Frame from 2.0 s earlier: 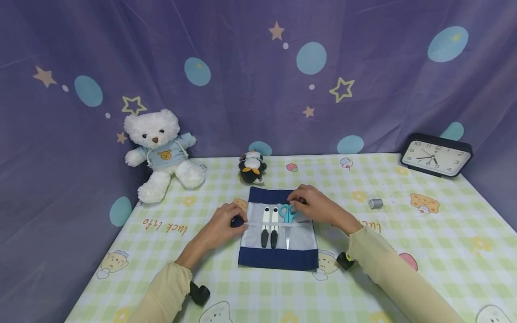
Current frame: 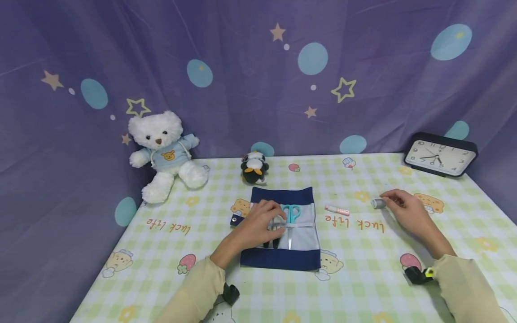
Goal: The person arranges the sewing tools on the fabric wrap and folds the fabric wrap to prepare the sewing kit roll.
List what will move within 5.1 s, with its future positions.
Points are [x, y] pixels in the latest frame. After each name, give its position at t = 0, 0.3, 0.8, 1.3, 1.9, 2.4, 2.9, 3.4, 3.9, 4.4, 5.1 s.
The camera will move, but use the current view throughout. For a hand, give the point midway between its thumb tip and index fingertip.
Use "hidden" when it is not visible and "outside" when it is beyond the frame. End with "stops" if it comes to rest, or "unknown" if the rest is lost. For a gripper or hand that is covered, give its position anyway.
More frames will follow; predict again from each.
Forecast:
gray thread spool: [378, 204] [377, 203] [378, 202] [376, 202] [375, 202] [375, 203] [376, 203] [372, 203] [359, 201] [332, 202] [307, 214]
left hand: [280, 225] [289, 227] stops
right hand: [376, 196] [376, 196] [375, 199] [373, 201] [373, 202] [374, 201] [374, 201] [369, 201] [355, 199] [328, 200] [302, 212]

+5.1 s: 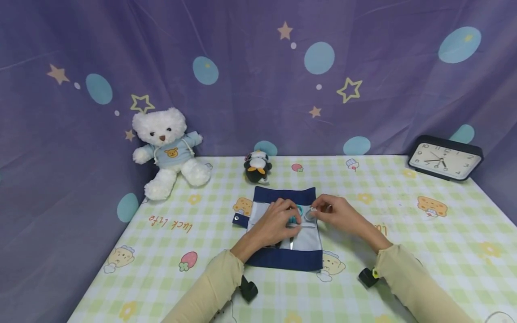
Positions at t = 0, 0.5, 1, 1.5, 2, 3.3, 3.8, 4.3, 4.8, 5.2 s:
gray thread spool: [310, 214] [309, 216] [307, 218] [307, 220] [307, 224] stops
pink and white needle case: hidden hidden hidden hidden hidden [339, 211] [340, 211] [341, 211] [336, 198] [308, 192]
left hand: [294, 226] [294, 226] [295, 226] [295, 226] [294, 225] [260, 222] [247, 223] stops
right hand: [305, 212] [302, 215] [300, 214] [301, 216] [301, 219] [340, 213] [341, 212] [342, 211] [337, 192] [308, 185]

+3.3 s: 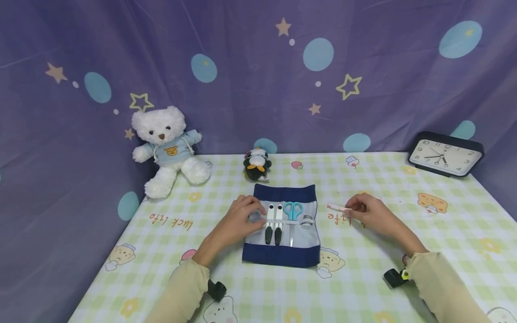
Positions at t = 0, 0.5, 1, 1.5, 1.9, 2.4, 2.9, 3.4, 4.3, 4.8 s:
pink and white needle case: [339, 208] [339, 209] [341, 208] [336, 196] [307, 189] [274, 201] [260, 208] stops
left hand: [260, 219] [246, 221] stops
right hand: [339, 210] [341, 210] [341, 208] [336, 190] [307, 183] [269, 194] [256, 201] [252, 201] stops

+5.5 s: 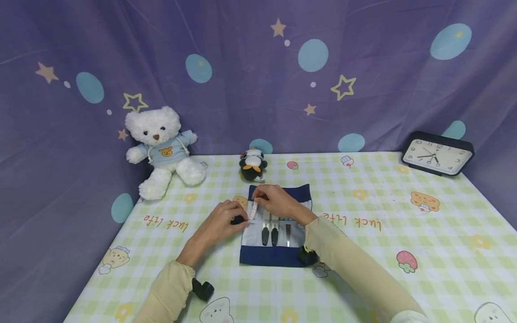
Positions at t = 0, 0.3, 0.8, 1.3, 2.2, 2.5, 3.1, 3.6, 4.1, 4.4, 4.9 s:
left hand: [243, 223] [243, 223] [243, 222] [243, 222] [243, 223] [242, 223] [242, 223] [242, 223] [241, 222] [237, 214] [227, 233]
right hand: [248, 200] [247, 202] [247, 201] [244, 204] [246, 205] [247, 205] [246, 208] [245, 210] [245, 208] [260, 198] [295, 184]

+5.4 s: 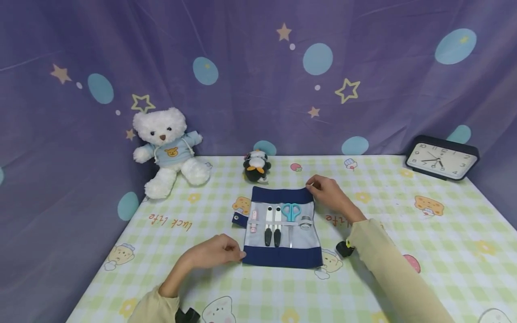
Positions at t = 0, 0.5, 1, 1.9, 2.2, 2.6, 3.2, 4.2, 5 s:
navy fabric tool wrap: [282, 227] [282, 228] [284, 228] [293, 225] [293, 226] [292, 226] [293, 226] [292, 221] [292, 221]
gray thread spool: [305, 223] [305, 225] [305, 237] [294, 247] [292, 247] [292, 247] [293, 247] hidden hidden
pink and white needle case: [254, 222] [254, 220] [261, 212] [290, 201] stops
teal-handled scissors: [291, 220] [292, 221] [295, 226] [300, 235] [299, 235] [298, 235] [299, 235] [308, 226] [308, 227]
left hand: [232, 260] [233, 260] [229, 239] [249, 201] [250, 199] [254, 213] [258, 257] [255, 233] [265, 234]
right hand: [302, 186] [305, 189] [321, 205] [333, 252] [331, 255] [327, 253] [318, 258] [317, 232] [312, 240]

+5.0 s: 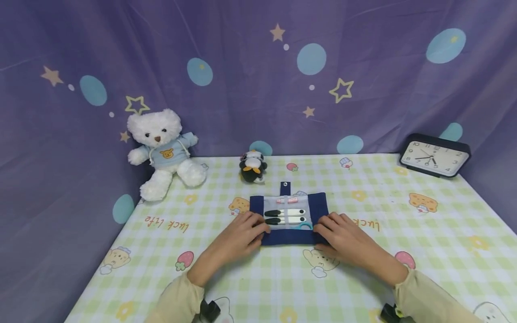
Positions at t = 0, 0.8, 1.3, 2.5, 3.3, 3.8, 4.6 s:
left hand: [261, 234] [260, 236] [258, 228] [253, 216] [254, 210] [253, 208] [248, 208]
right hand: [308, 239] [308, 234] [310, 228] [308, 219] [312, 210] stops

